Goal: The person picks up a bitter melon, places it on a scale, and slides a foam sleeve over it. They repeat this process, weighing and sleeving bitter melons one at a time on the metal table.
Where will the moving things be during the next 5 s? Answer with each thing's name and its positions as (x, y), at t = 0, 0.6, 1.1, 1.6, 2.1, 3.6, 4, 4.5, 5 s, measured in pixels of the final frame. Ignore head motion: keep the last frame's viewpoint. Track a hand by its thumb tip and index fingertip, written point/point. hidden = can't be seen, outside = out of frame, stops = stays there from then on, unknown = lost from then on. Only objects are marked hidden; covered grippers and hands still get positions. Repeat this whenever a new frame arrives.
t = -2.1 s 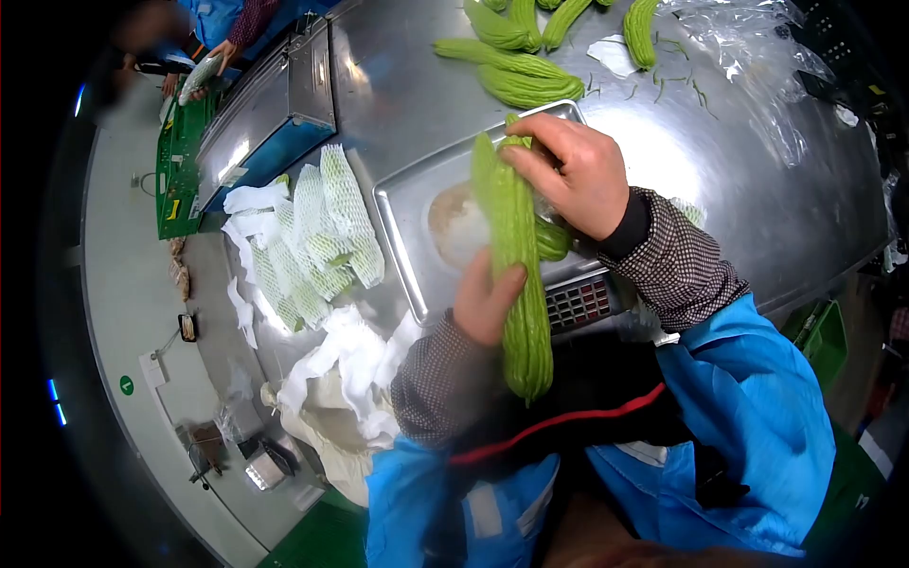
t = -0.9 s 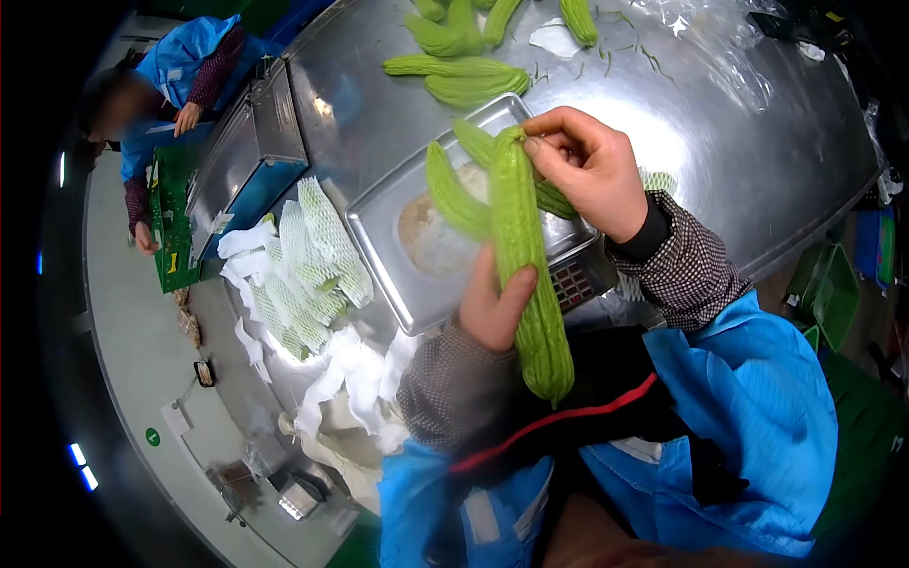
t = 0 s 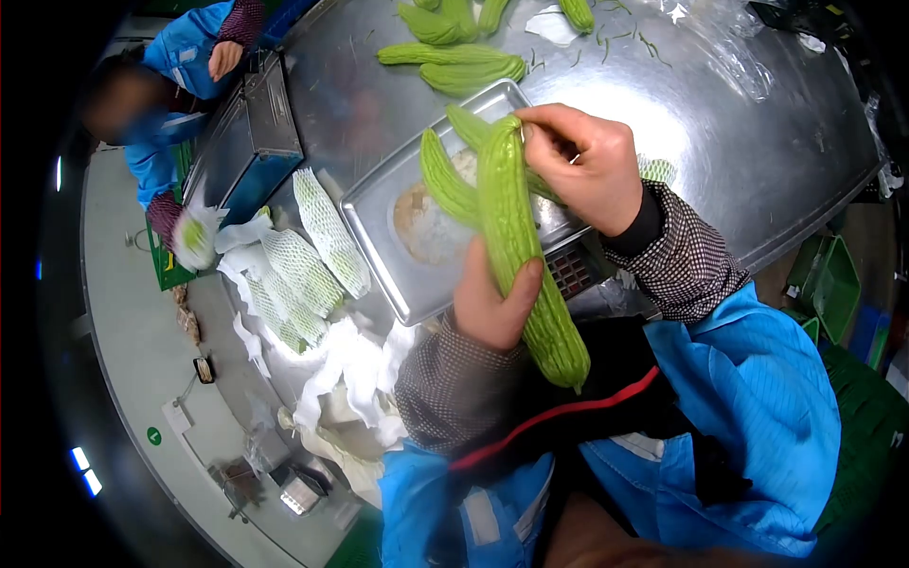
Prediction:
long pale green bitter melon: (516, 256) (512, 243) (516, 250) (519, 250) (520, 257) (767, 291) (816, 395) hidden hidden
slender straight bitter melon: (476, 133) (476, 133) (476, 133) (476, 133) (476, 133) (476, 133) (476, 133) (476, 133) (500, 145)
left hand: (535, 263)/(510, 231) (525, 257)/(500, 226) (534, 257)/(508, 228) (535, 255)/(516, 221) (534, 256)/(518, 223) (671, 295)/(673, 269) (658, 303)/(661, 284) (571, 305)/(571, 281) (463, 212)/(425, 201)
right hand: (527, 133)/(520, 113) (522, 126)/(528, 117) (527, 124)/(529, 118) (521, 123)/(527, 116) (516, 127)/(523, 119) (760, 301)/(752, 279) (808, 380)/(806, 394) (716, 217)/(719, 198) (510, 187)/(531, 163)

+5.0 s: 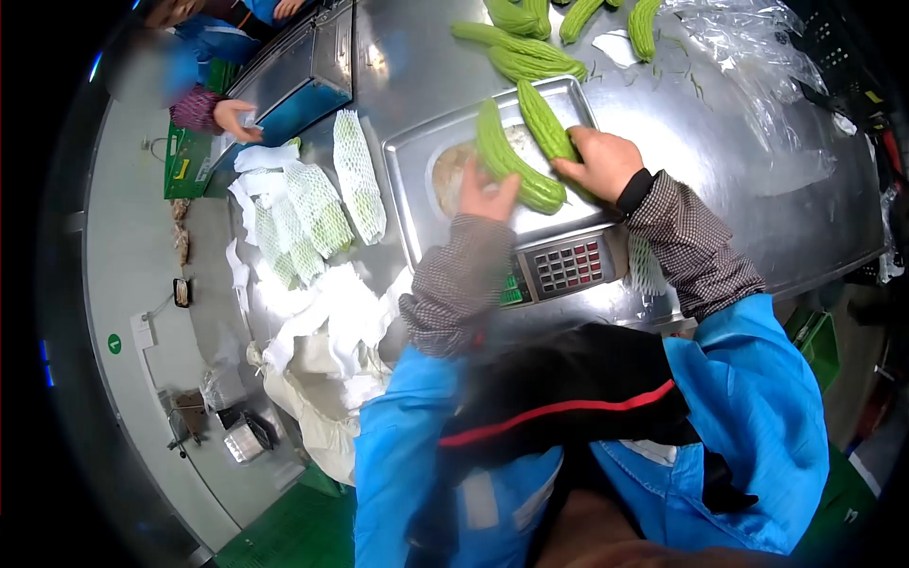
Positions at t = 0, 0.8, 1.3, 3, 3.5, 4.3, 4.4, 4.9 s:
curved green bitter melon: (507, 165) (498, 175) (498, 175) (498, 175) (493, 161) (455, 211) (460, 212) (474, 217)
slender straight bitter melon: (550, 133) (536, 154) stops
white foam net sleeve: hidden (396, 293) (401, 262) (525, 277) (457, 182) (405, 185) (411, 181) (429, 180)
left hand: (508, 176)/(471, 161) (368, 297)/(368, 287) (402, 279)/(388, 266) (510, 252)/(522, 243) (447, 160)/(477, 151) (417, 168)/(437, 155) (422, 167)/(440, 153) (407, 182)/(405, 173)
right hand: (559, 163)/(581, 149) (550, 216)/(546, 203) (522, 251)/(518, 242) (558, 234)/(526, 218) (488, 166)/(487, 131) (475, 222)/(485, 181) (488, 252)/(490, 210) (500, 265)/(502, 223)

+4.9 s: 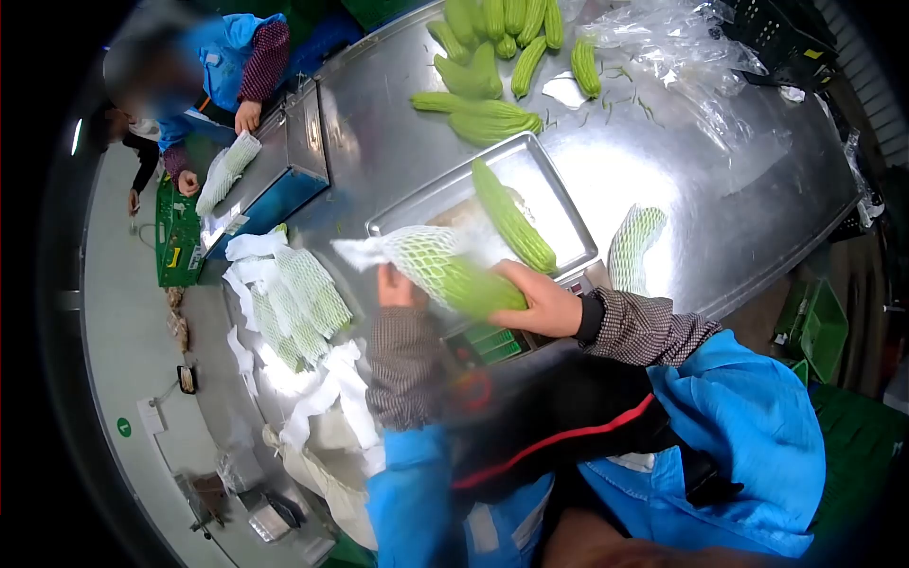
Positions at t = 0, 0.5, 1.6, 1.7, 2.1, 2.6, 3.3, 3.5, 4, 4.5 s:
curved green bitter melon: (462, 283) (459, 287) (457, 281) (463, 275) (445, 242) (435, 253) (435, 248) (435, 248) (448, 249) (455, 245)
slender straight bitter melon: (511, 219) (511, 219) (511, 219) (511, 219) (511, 219) (497, 221) (529, 309) (505, 300) (473, 230) (474, 224)
white foam net sleeve: (415, 256) (446, 240) (441, 261) (450, 257) (450, 243) (444, 255) (447, 253) (442, 247) (466, 241) (469, 237)
left hand: (395, 259)/(391, 250) (417, 247)/(453, 234) (418, 236)/(446, 234) (428, 240)/(463, 237) (452, 256)/(450, 246) (484, 293)/(463, 266) (475, 246)/(466, 242) (478, 249)/(468, 237) (435, 253)/(417, 238) (410, 226)/(410, 225)
right hand: (491, 323)/(487, 284) (494, 316)/(492, 277) (502, 314)/(500, 281) (503, 302)/(500, 274) (490, 269)/(488, 254) (522, 268)/(530, 221) (582, 331)/(560, 322) (534, 320)/(524, 291) (523, 251)/(528, 234) (489, 204)/(492, 178)

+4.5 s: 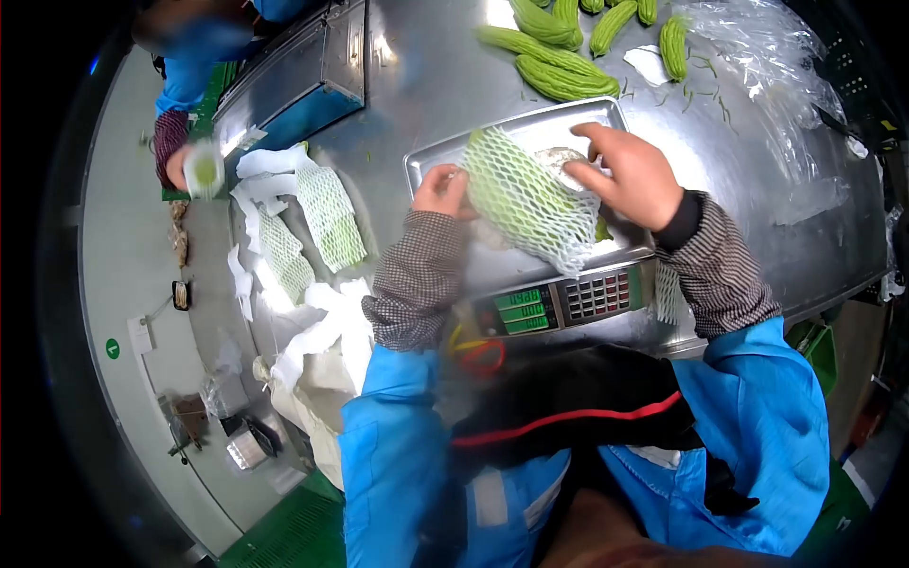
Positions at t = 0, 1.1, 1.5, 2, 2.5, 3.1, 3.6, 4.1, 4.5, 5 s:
curved green bitter melon: (511, 206) (511, 206) (505, 198) (506, 206) (506, 204) (504, 196) (513, 203) (520, 198) (392, 179) (368, 178)
slender straight bitter melon: (543, 189) (543, 189) (538, 197) (547, 207) (544, 198) (539, 181) (546, 193) (553, 186) (421, 167) (386, 168)
white foam net sleeve: (530, 200) (523, 194) (514, 191) (513, 189) (522, 202) (519, 190) (529, 197) (535, 194) (403, 176) (374, 175)
left hand: (460, 171)/(457, 169) (452, 163)/(441, 163) (507, 215)/(468, 182) (506, 250)/(504, 236) (522, 224)/(465, 190) (533, 231)/(467, 183) (531, 267)/(505, 210) (511, 208)/(480, 184) (392, 201)/(373, 186) (362, 195)/(348, 188)
right hand: (571, 174)/(578, 144) (549, 153)/(566, 137) (558, 214)/(566, 182) (580, 210)/(587, 205) (577, 267)/(577, 198) (567, 246)/(590, 216) (566, 261)/(589, 243) (561, 199)/(577, 171) (408, 200)/(425, 162) (370, 190)/(379, 180)

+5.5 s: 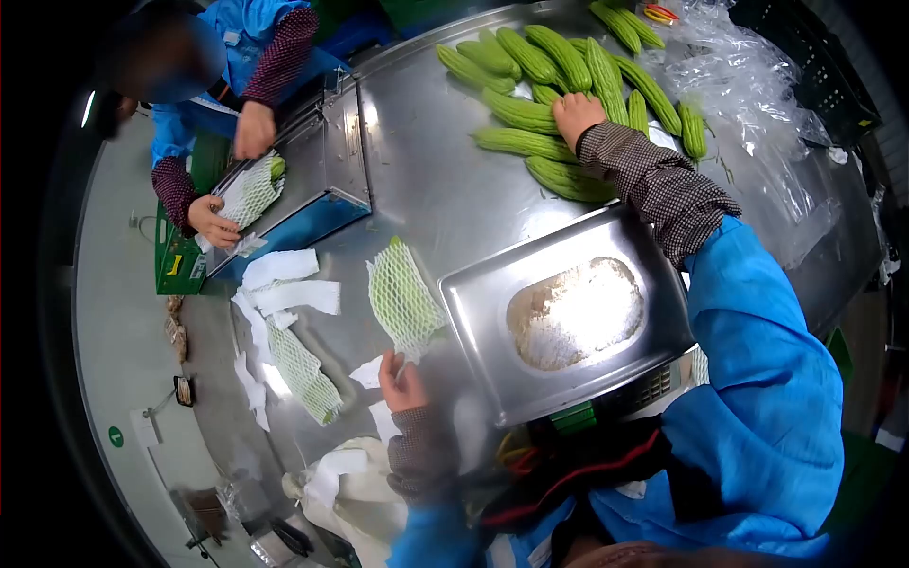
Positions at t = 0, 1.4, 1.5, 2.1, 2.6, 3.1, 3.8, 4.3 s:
large thick bitter melon: (528, 115) (587, 320) (587, 320) (587, 320) (587, 320) (587, 320) (580, 313) (578, 329)
white foam net sleeve: (386, 420) (458, 432) (440, 447) (550, 501) (575, 488) (586, 461) (583, 314) (553, 287)
left hand: (407, 366)/(387, 350) (417, 412)/(415, 402) (397, 422)/(408, 416) (555, 468)/(558, 451) (572, 409)/(584, 382) (575, 397)/(584, 380) (551, 307)/(545, 298) (574, 270)/(578, 254)
right hand: (565, 120)/(560, 105) (681, 384)/(683, 358) (675, 397)/(674, 372) (580, 467)/(574, 439) (623, 438)/(626, 424) (634, 432)/(617, 421) (606, 293)/(595, 282) (585, 204)/(569, 224)

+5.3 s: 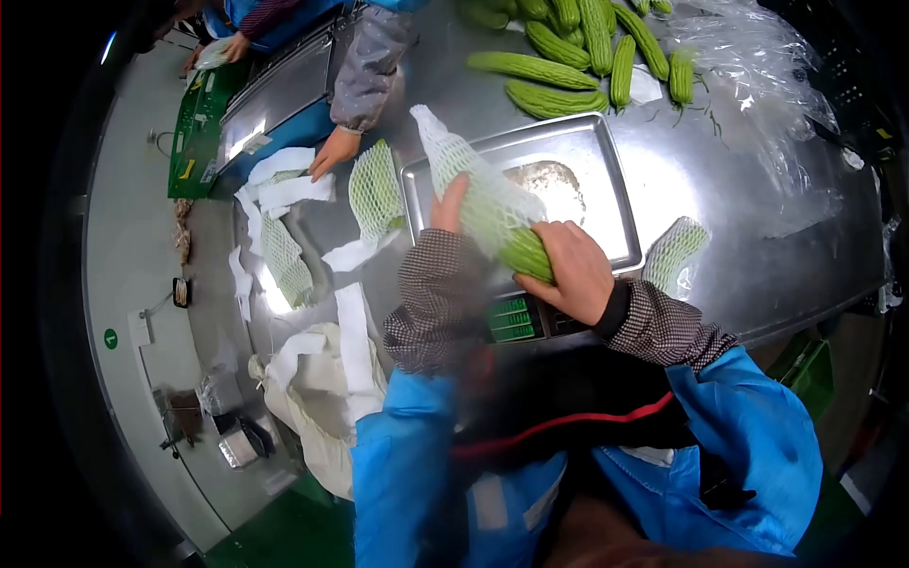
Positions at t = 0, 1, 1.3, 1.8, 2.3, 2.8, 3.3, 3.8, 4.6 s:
large thick bitter melon: (497, 224) (473, 214) (474, 215) (474, 215) (474, 215) (476, 224) (480, 208) stops
white foam net sleeve: (472, 187) (480, 226) (481, 226) (481, 226) (481, 226) (480, 222) (485, 204) (482, 189) (496, 200)
short plump bitter melon: (557, 45) (547, 40) (550, 40) (572, 116) (541, 215) (543, 214) (561, 343) (533, 255) (517, 203)
left hand: (460, 176)/(482, 175) (486, 247)/(444, 201) (487, 244)/(445, 200) (452, 255)/(422, 220) (427, 293)/(413, 270) (502, 305)/(504, 259) (491, 219)/(495, 210) (517, 217)/(518, 207) (507, 245)/(453, 206)
right hand: (524, 276)/(536, 226) (566, 58)/(569, 45) (550, 61)/(572, 48) (588, 137)/(599, 128) (592, 228)/(608, 201) (559, 262)/(581, 219) (601, 370)/(592, 331) (525, 276)/(544, 234) (550, 225)/(546, 203)

